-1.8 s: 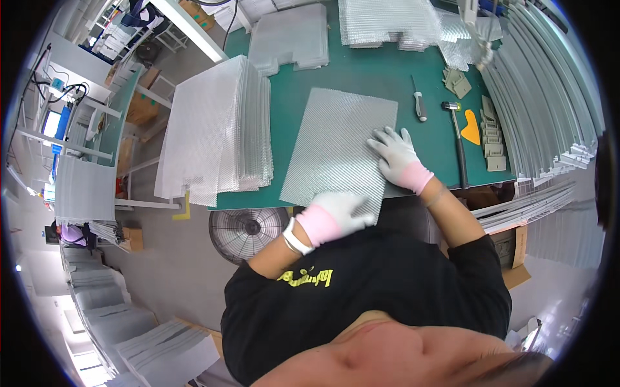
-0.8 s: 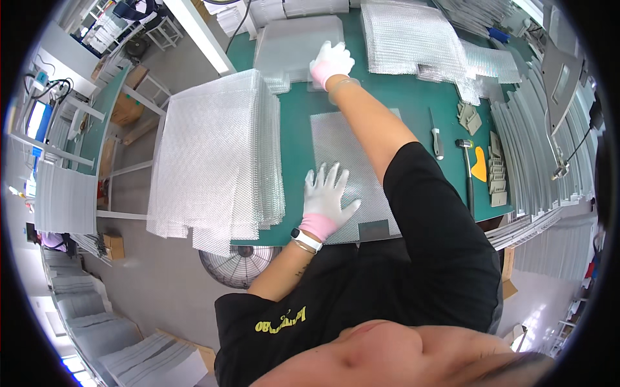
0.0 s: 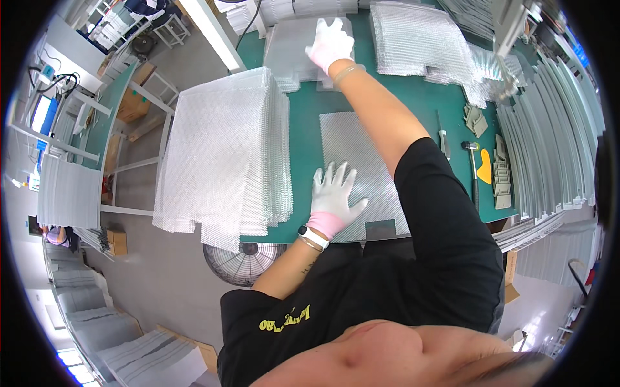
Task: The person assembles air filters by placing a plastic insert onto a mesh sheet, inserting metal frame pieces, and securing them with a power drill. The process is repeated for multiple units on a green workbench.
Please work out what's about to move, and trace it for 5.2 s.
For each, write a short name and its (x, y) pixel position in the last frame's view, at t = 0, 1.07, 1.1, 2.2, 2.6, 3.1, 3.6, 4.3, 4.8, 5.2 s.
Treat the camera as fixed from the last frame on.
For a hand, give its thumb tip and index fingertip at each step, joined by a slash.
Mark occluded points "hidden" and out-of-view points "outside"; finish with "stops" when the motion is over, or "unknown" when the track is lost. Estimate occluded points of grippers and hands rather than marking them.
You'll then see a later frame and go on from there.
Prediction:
fine notched mesh sheet: (305, 48) (374, 159) (375, 161) (375, 173) (380, 174) (380, 174) (380, 174) hidden hidden hidden
coarse notched mesh sheet: (418, 37) (418, 37) (418, 37) (418, 37) (412, 54) (429, 54) (429, 54) (372, 166) (371, 169) (370, 171)
left hand: (365, 199)/(353, 169) (345, 224)/(318, 195) (344, 223)/(322, 194) (339, 215)/(331, 189) (335, 213)/(324, 189) (335, 229)/(332, 212) (350, 231)/(353, 216) (347, 208)/(311, 176) (348, 206)/(323, 177) (346, 205)/(322, 177)
right hand: (325, 42)/(327, 19) (422, 212)/(426, 191) (422, 211)/(425, 190) (415, 203)/(418, 192) (454, 58)/(456, 51) (477, 36)/(481, 20) (474, 42)/(474, 31) (418, 203)/(424, 181) (412, 205)/(419, 185) (412, 206)/(417, 190)

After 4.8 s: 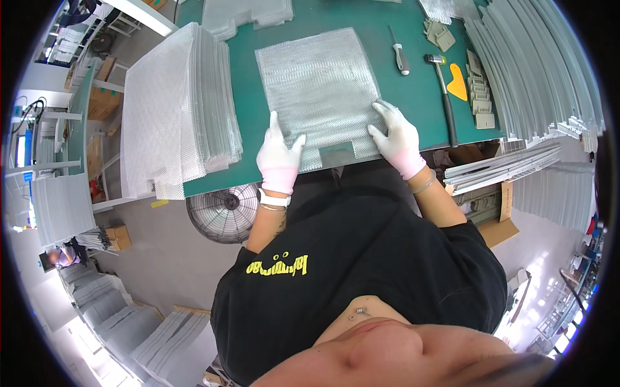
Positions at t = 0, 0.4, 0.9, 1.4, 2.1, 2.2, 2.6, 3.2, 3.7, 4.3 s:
fine notched mesh sheet: (247, 12) (247, 12) outside outside (315, 91) (321, 102) (319, 95) stops
left hand: (304, 138)/(271, 113) (302, 138)/(271, 113) (305, 138)/(290, 111) (306, 138)/(291, 112) (269, 152)/(251, 126) (292, 151)/(256, 126) (299, 144)/(264, 119) (297, 145)/(262, 122) (297, 145)/(286, 124) (299, 143)/(288, 121)
right hand: (373, 126)/(377, 103) (373, 127)/(376, 110) (274, 8)/(282, 3) outside (395, 121)/(390, 98) (389, 125)/(384, 102) (377, 125)/(377, 105) (377, 129)/(375, 112) outside outside

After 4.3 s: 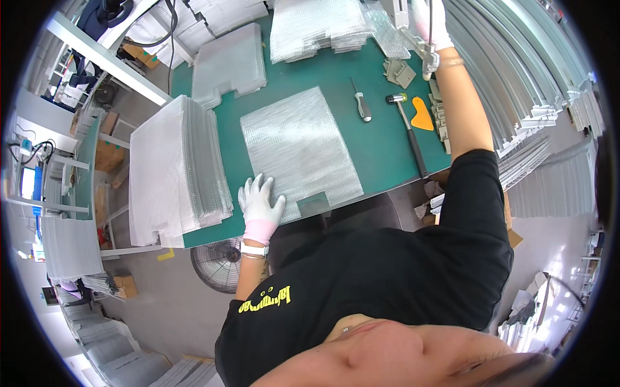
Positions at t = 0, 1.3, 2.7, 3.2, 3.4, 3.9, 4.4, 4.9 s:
coarse notched mesh sheet: (322, 21) (298, 123) (293, 153) stops
coarse notched mesh sheet: hidden (316, 58) (316, 58) (316, 58) (316, 58) (318, 44) (304, 24) (317, 40)
left hand: (282, 198)/(270, 180) (294, 200)/(284, 179) (281, 185)/(255, 164) (283, 188)/(258, 167) (282, 189)/(258, 168) (283, 188)/(272, 165) stops
right hand: outside (403, 181)/(407, 161) (341, 169)/(342, 141) (340, 175)/(340, 148) (339, 176)/(340, 151) (366, 45)/(386, 23) (365, 4)/outside (383, 42)/(393, 32)

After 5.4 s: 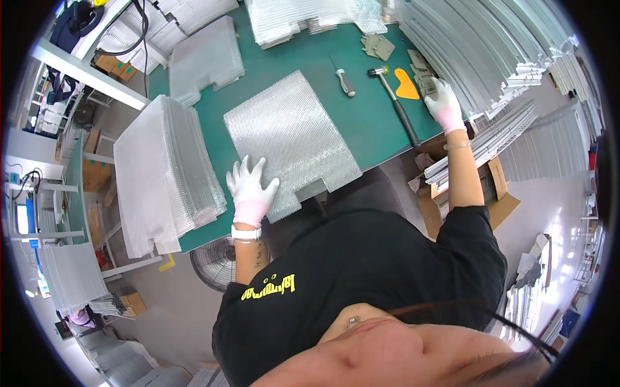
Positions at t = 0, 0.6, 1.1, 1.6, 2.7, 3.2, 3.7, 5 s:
coarse notched mesh sheet: (291, 140) (292, 147) (292, 147) (293, 150) (292, 152) (292, 152) (303, 151) (308, 157)
gray plastic latch insert: (433, 94) (440, 121) (430, 159) (336, 215) (315, 212) (317, 207) (341, 202) (350, 202)
left hand: (276, 182)/(261, 160) (288, 236)/(277, 218) (303, 232)/(310, 224) (297, 209)/(307, 209) (315, 211)/(324, 210) (323, 219)/(327, 212) (332, 182)/(330, 153) (340, 183)/(336, 156)
right hand: (427, 98)/(431, 79) (431, 117)/(440, 109) (444, 146)/(445, 125) (348, 210)/(344, 202) (340, 188)/(338, 197) (336, 193)/(335, 196) (349, 190)/(339, 192) (355, 192)/(345, 196)

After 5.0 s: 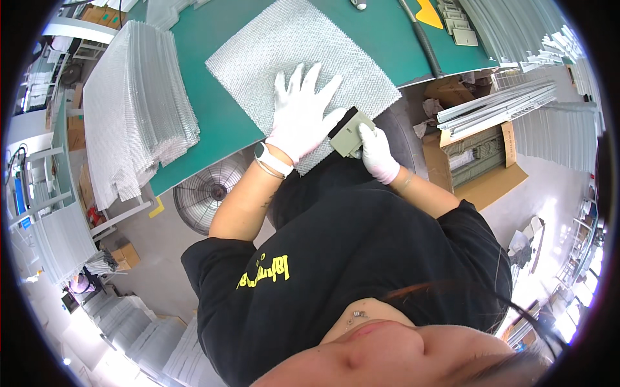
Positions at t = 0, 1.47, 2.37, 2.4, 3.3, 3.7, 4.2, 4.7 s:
coarse notched mesh sheet: (302, 75) (294, 44) (289, 48) (289, 48) (289, 48) (292, 62) (270, 34) (270, 27)
gray plastic latch insert: (352, 134) (319, 90) (310, 95) (310, 95) (310, 95) (297, 115) (279, 72) (275, 63)
bendable metal frame strip: hidden hidden (378, 117) (358, 123) (385, 118) (372, 79) (373, 104) (372, 107)
left hand: (341, 110)/(338, 76) (315, 91)/(323, 59) (282, 143)/(321, 124) (250, 150)/(292, 127) (273, 162)/(235, 149) (343, 103)/(362, 99) (330, 49)/(338, 44) (327, 45)/(336, 36)
right hand: (359, 124)/(346, 129) (392, 123)/(387, 110) (345, 184)/(332, 173) (363, 169)/(345, 158) (358, 24)/(350, 29) (377, 116)/(379, 80) (376, 109)/(364, 80) (370, 119)/(365, 87)

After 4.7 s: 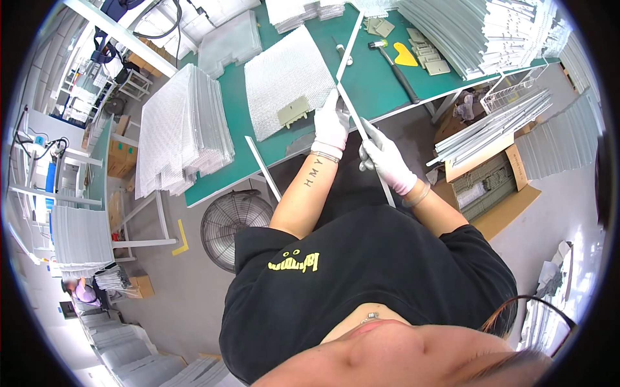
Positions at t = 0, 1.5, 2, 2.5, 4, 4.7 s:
coarse notched mesh sheet: (289, 81) (288, 84) (285, 84) (291, 90) (204, 64) outside
gray plastic latch insert: (294, 110) (292, 111) (287, 108) (303, 117) (260, 141) (260, 49)
bendable metal frame strip: (365, 135) (367, 142) (366, 142) (378, 142) (352, 103) (339, 51)
left hand: (331, 94)/(337, 87) (332, 92)/(333, 89) (324, 91)/(327, 87) (338, 110)/(347, 104) (198, 186)/(179, 172) (206, 82)/(198, 75)
right hand: (363, 143)/(360, 122) (367, 148)/(362, 126) (363, 146)/(360, 126) (337, 92)/(335, 92) (322, 95)/(310, 80) (319, 18)/(328, 19)

